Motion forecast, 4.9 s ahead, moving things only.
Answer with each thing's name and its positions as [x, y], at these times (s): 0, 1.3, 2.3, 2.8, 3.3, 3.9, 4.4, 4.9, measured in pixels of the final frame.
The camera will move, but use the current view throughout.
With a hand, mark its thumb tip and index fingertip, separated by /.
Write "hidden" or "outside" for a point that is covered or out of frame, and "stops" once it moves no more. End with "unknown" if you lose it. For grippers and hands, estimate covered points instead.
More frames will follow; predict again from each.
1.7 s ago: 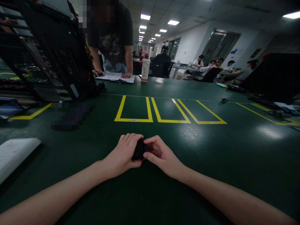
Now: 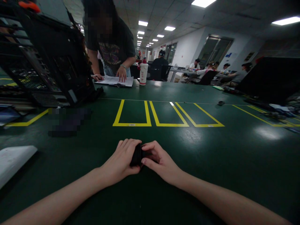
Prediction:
right hand: [143, 163]/[142, 151] [144, 163]/[141, 149] [143, 164]/[141, 148] [143, 162]/[141, 148] [143, 164]/[141, 150] [144, 164]/[141, 147] [145, 163]/[147, 147] [141, 162]/[140, 149]

